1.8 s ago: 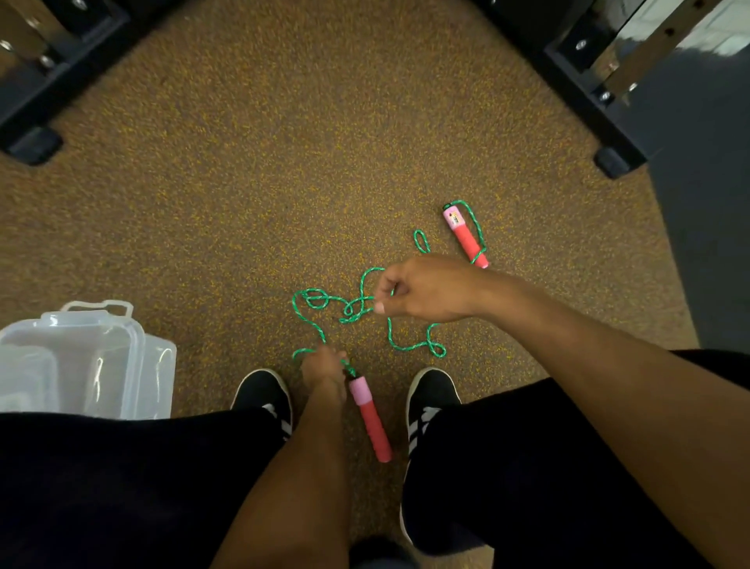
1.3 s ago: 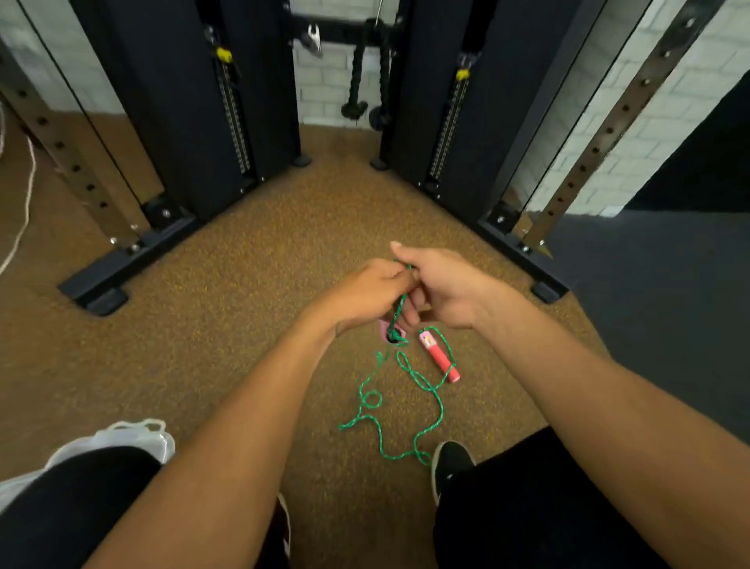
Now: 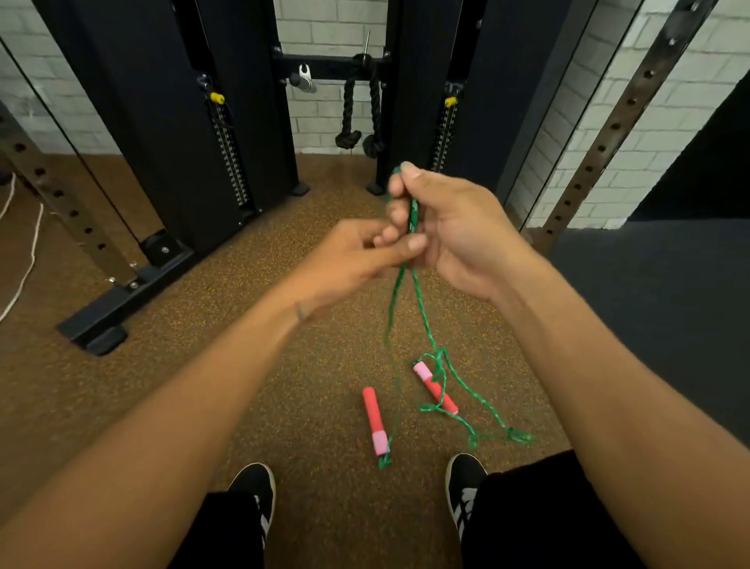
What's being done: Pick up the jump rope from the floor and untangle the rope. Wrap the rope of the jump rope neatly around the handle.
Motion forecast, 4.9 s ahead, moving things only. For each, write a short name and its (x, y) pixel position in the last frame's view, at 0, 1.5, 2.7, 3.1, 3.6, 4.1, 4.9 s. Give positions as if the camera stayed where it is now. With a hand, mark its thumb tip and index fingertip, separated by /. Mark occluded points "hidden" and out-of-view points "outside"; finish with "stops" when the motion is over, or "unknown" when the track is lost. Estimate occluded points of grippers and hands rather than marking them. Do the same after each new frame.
green jump rope with red-pink handles: (431, 346) (398, 343) (386, 319) (388, 244) (369, 314) (336, 292) (355, 286)
left hand: (425, 253)/(420, 262) (425, 260)/(426, 275) (403, 273)/(403, 239) (356, 272)/(340, 300) (400, 234)/(381, 274) (355, 222)/(385, 220) (361, 236)/(366, 211)
right hand: (409, 167)/(395, 189) (415, 178)/(403, 190) (374, 232)/(381, 263) (527, 137)/(517, 165) (406, 235)/(408, 250) (442, 239)/(445, 263) (394, 329)/(413, 347)

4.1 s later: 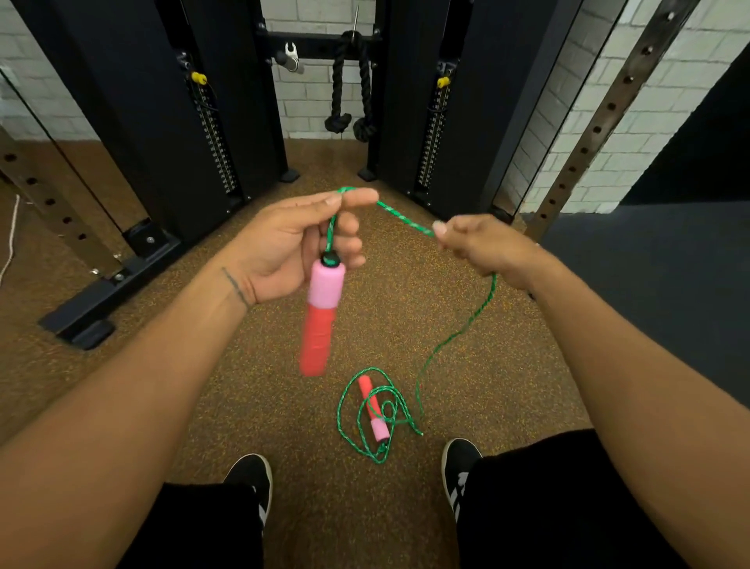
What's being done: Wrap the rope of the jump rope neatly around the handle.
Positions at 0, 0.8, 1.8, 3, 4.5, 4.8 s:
green jump rope with red-pink handles: (328, 279) (347, 273) (354, 297) (359, 298) (352, 299) (351, 302)
left hand: (347, 206)/(378, 203) (353, 221)/(358, 195) (407, 250)/(438, 249) (397, 241)/(424, 242) (383, 260)/(412, 255) (400, 258)/(422, 251)
right hand: (437, 223)/(440, 248) (389, 317)/(409, 335) (415, 216)/(420, 230) (414, 203)/(413, 216) (404, 227)/(407, 231) (407, 219)/(406, 231)

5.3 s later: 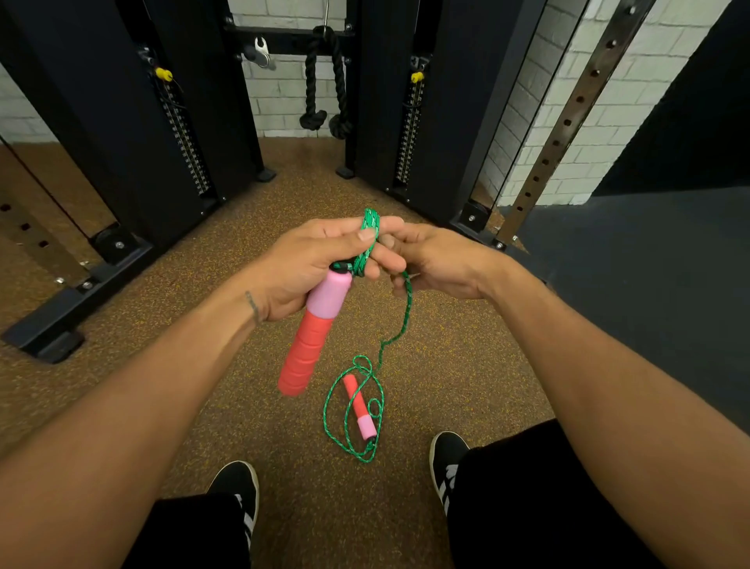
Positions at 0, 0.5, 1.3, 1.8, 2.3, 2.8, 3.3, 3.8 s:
green jump rope with red-pink handles: (332, 291) (316, 275) (336, 307) (344, 286) (322, 297) (320, 292) (328, 269) (314, 280)
left hand: (373, 235)/(399, 224) (344, 213)/(361, 207) (382, 261)/(410, 256) (368, 225)/(394, 204) (358, 246)/(381, 247) (368, 235)/(402, 244) (342, 188)/(377, 180) (354, 216)/(355, 246)
right hand: (377, 252)/(367, 260) (353, 275)/(359, 300) (382, 219)/(388, 231) (371, 264)/(364, 278) (367, 241)/(371, 259) (385, 202)/(388, 216) (354, 239)/(348, 258) (357, 245)/(359, 265)

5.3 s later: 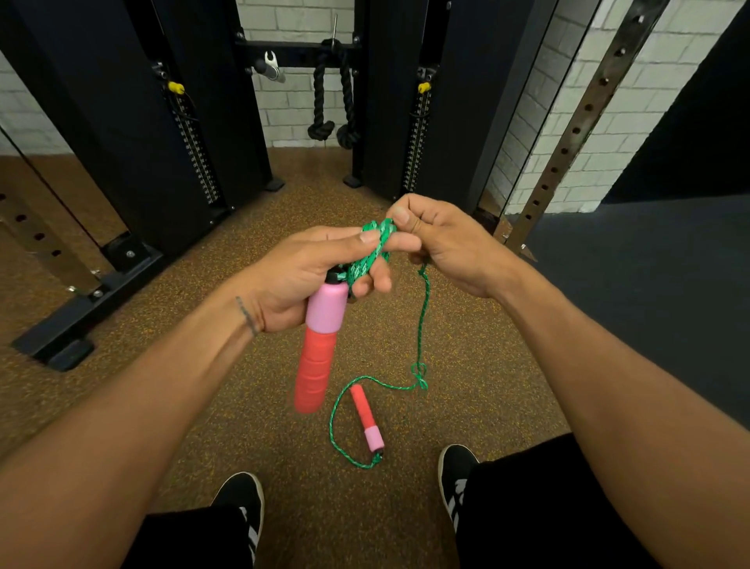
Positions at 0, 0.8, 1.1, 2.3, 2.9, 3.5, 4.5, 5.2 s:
green jump rope with red-pink handles: (329, 302) (316, 271) (322, 260) (341, 310) (340, 293) (325, 272) (328, 302) (330, 303)
left hand: (378, 236)/(409, 243) (330, 200)/(342, 192) (331, 207)/(347, 194) (383, 272)/(403, 267) (374, 240)/(400, 212) (341, 210)/(355, 196) (366, 256)/(392, 243) (379, 255)/(406, 241)
right hand: (389, 214)/(388, 233) (336, 281)/(344, 308) (342, 309)/(369, 323) (388, 229)/(393, 235) (368, 259)/(364, 275) (344, 286)/(357, 301) (386, 222)/(383, 230) (392, 206)/(397, 215)

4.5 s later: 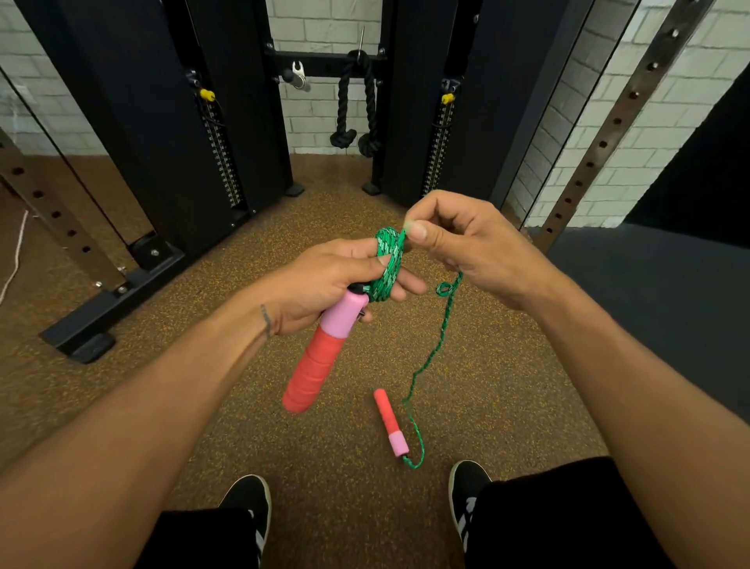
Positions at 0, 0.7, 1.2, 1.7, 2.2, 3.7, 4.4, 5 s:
green jump rope with red-pink handles: (349, 309) (351, 309) (352, 310) (318, 247) (316, 270) (361, 298) (365, 289) (359, 267)
left hand: (389, 264)/(416, 252) (403, 264)/(429, 250) (403, 250)/(436, 247) (320, 174)/(341, 161) (341, 211)/(357, 214) (401, 275)/(418, 272) (395, 256)/(419, 263) (381, 229)/(402, 218)
right hand: (411, 231)/(407, 239) (417, 215)/(422, 224) (414, 230)/(407, 249) (375, 255)/(368, 292) (350, 294)/(352, 325) (406, 236)/(408, 244) (401, 254)/(390, 267) (373, 290)/(368, 306)

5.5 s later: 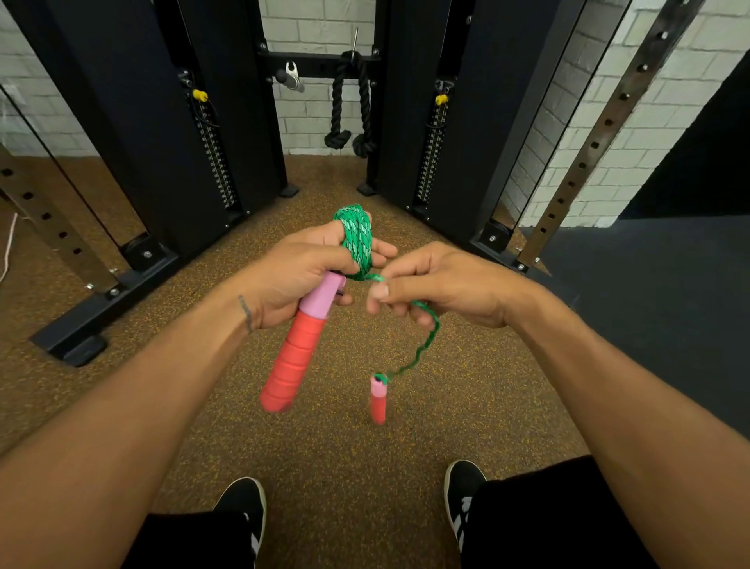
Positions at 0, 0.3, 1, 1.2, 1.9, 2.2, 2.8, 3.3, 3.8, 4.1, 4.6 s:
green jump rope with red-pink handles: (348, 267) (357, 280) (367, 294) (370, 303) (373, 294) (357, 268) (339, 271) (354, 290) (367, 305) (363, 302) (364, 276)
left hand: (359, 271)/(387, 231) (375, 286)/(395, 252) (393, 283)/(412, 267) (398, 293)/(418, 279) (400, 269)/(434, 242) (380, 235)/(402, 211) (364, 240)/(376, 232) (380, 268)/(396, 265) (401, 284)/(416, 284) (393, 276)/(421, 277) (380, 233)/(412, 224)
right hand: (375, 296)/(372, 311) (391, 267)/(396, 286) (405, 228)/(407, 242) (407, 229)/(411, 244) (393, 253)/(376, 254) (370, 286)/(359, 294) (361, 286)/(361, 305) (397, 255)/(402, 260) (398, 242)/(406, 248) (400, 234)/(401, 245) (390, 252)/(378, 271)

